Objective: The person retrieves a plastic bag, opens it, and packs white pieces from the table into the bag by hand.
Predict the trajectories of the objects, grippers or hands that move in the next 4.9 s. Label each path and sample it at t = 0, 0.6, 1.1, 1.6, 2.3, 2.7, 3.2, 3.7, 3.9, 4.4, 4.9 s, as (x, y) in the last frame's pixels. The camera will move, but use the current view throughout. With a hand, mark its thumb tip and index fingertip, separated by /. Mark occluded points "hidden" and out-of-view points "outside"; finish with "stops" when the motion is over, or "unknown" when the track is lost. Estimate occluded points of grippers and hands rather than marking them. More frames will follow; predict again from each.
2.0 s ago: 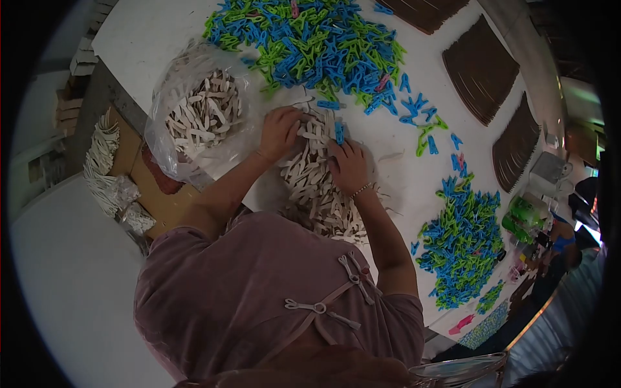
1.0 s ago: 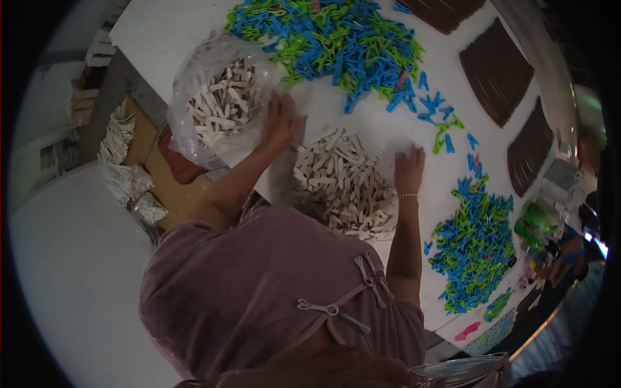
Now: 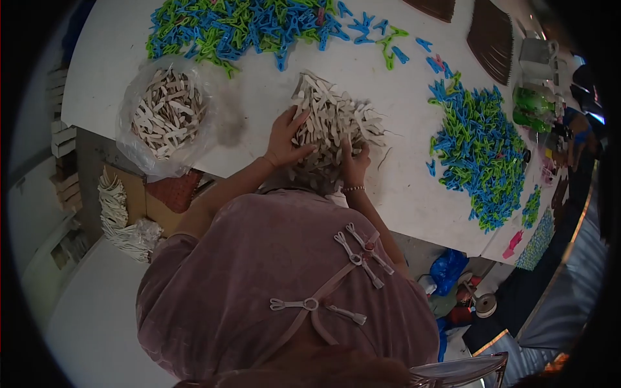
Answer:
pile of flat white pieces: (330, 131) (332, 109) (328, 107) (310, 111) (319, 104) (319, 104) (319, 104) (316, 110) (311, 110) (307, 141) (307, 148)
blue clothespin: (281, 60) (281, 60) (281, 60) (281, 60) (281, 60) (281, 60) (279, 59) (225, 46) hidden hidden hidden
left hand: (314, 148)/(306, 111) (315, 115)/(313, 93) (319, 137)/(333, 109) (140, 132)/(101, 140) (106, 120)/(105, 111) (189, 132)/(178, 115) (277, 68)/(270, 63) (229, 49)/(225, 49) (283, 70)/(279, 59) (300, 122)/(303, 99) (275, 176)/(266, 134)
right hand: (340, 143)/(364, 145) (315, 115)/(322, 93) (342, 106)/(330, 104) (308, 90)/(297, 91) (124, 117)/(127, 92) (234, 127)/(228, 109) (396, 152)/(416, 151) (338, 118)/(345, 102) (350, 64)/(358, 53) (312, 129)/(316, 110) (333, 182)/(348, 145)

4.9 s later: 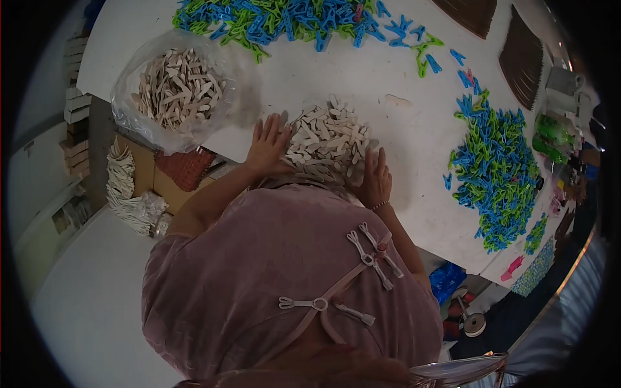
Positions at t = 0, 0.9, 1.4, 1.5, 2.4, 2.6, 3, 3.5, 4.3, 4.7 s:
pile of flat white pieces: (328, 144) (338, 107) (348, 121) (345, 120) (324, 131) (324, 131) (327, 124) (316, 137) (323, 162) (323, 158)
left hand: (293, 168)/(289, 124) (324, 110)/(323, 91) (364, 120)/(354, 90) (360, 122)/(347, 89) (255, 157)/(227, 139) (277, 132)/(246, 112) (310, 108)/(294, 83) (265, 122)/(255, 116) (305, 167)/(307, 141) (279, 181)/(278, 142)
right hand: (350, 182)/(371, 147) (325, 111)/(346, 98) (357, 95)/(344, 92) (353, 93)/(339, 87) (200, 89)/(198, 73) (364, 108)/(377, 93) (351, 101)/(363, 85) (298, 77)/(311, 64) (341, 159)/(341, 149) (394, 187)/(399, 185)

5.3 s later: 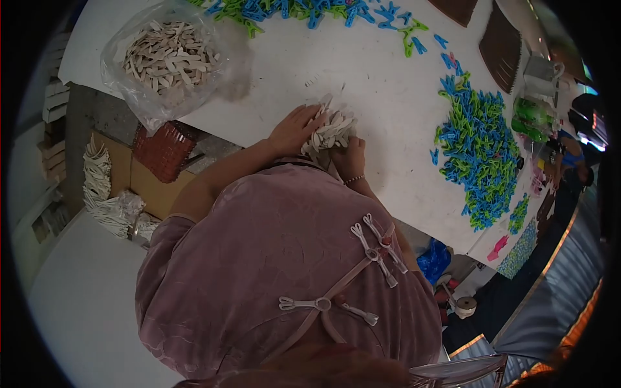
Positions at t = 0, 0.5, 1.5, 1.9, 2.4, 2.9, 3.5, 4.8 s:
pile of flat white pieces: (328, 131) (323, 91) (305, 121) (304, 142) (319, 148) (310, 146) (305, 139) (280, 83)
left hand: (312, 147)/(323, 112) (329, 125)/(328, 83) (272, 115)/(251, 91) (294, 161)/(299, 118) (309, 159)/(325, 133) (297, 153)/(301, 123) (294, 147)/(299, 139) (265, 126)/(252, 104)
right hand: (332, 150)/(349, 133) (311, 95)/(318, 87) (304, 52)/(312, 48) (317, 140)/(322, 125) (339, 155)/(348, 145) (316, 148)/(328, 136) (307, 147)/(313, 140) (270, 58)/(269, 65)

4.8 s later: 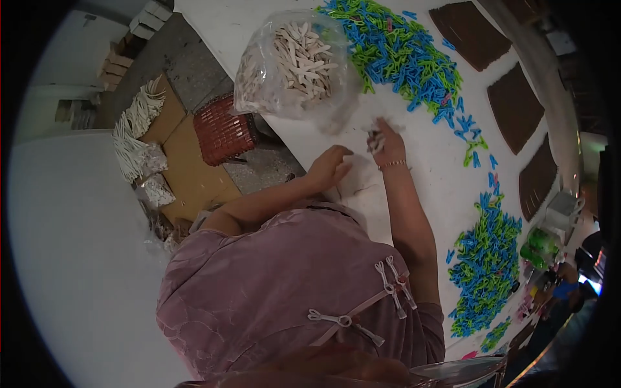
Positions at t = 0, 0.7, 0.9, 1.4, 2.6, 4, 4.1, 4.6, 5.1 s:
clear plastic bag of white pieces: (296, 64) (296, 64) (296, 64) (296, 64) (279, 63) (253, 138) (263, 169) (280, 211) (223, 190)
pile of flat white pieces: (375, 142) (363, 186) (363, 174) hidden hidden hidden hidden hidden hidden
left hand: (349, 168)/(347, 145) (347, 185)/(344, 179) (362, 173)/(359, 174) (287, 66)/(298, 41) (234, 71)/(249, 44) (191, 250)/(188, 244) (208, 263)/(202, 256) (230, 271)/(226, 266) (156, 223)/(163, 223)
right hand: (378, 119)/(372, 123) (373, 196)/(376, 192) (359, 179)/(365, 175) (403, 207)/(425, 212) (313, 209)/(323, 186) (125, 174)/(134, 171) (164, 189)/(170, 189) (215, 277)/(219, 272) (277, 210)/(284, 207)

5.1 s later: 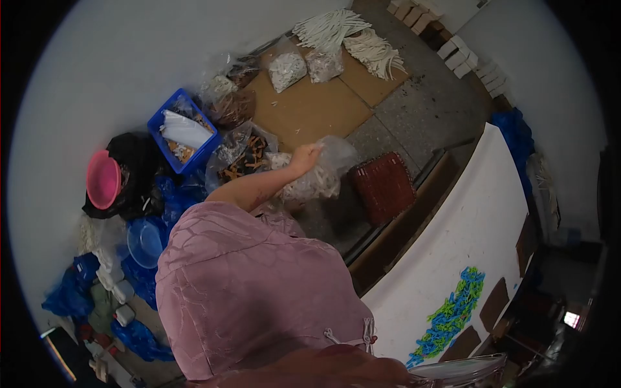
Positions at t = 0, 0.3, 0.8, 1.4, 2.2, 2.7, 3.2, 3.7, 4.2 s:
clear plastic bag of white pieces: (310, 175) (296, 93) (293, 84) stops
left hand: (322, 148)/(317, 153) (290, 48)/(286, 49) (260, 197)/(261, 198) (319, 156)/(317, 157) (308, 197)/(306, 193) (373, 220)/(369, 217) (365, 242)/(360, 240) (361, 251)/(361, 247) (327, 184)/(326, 180)
right hand: (344, 285)/(343, 285) (343, 282)/(340, 280) (327, 267)/(324, 271) (286, 292)/(282, 292) (354, 336)/(358, 348) (354, 332)/(353, 348) unknown

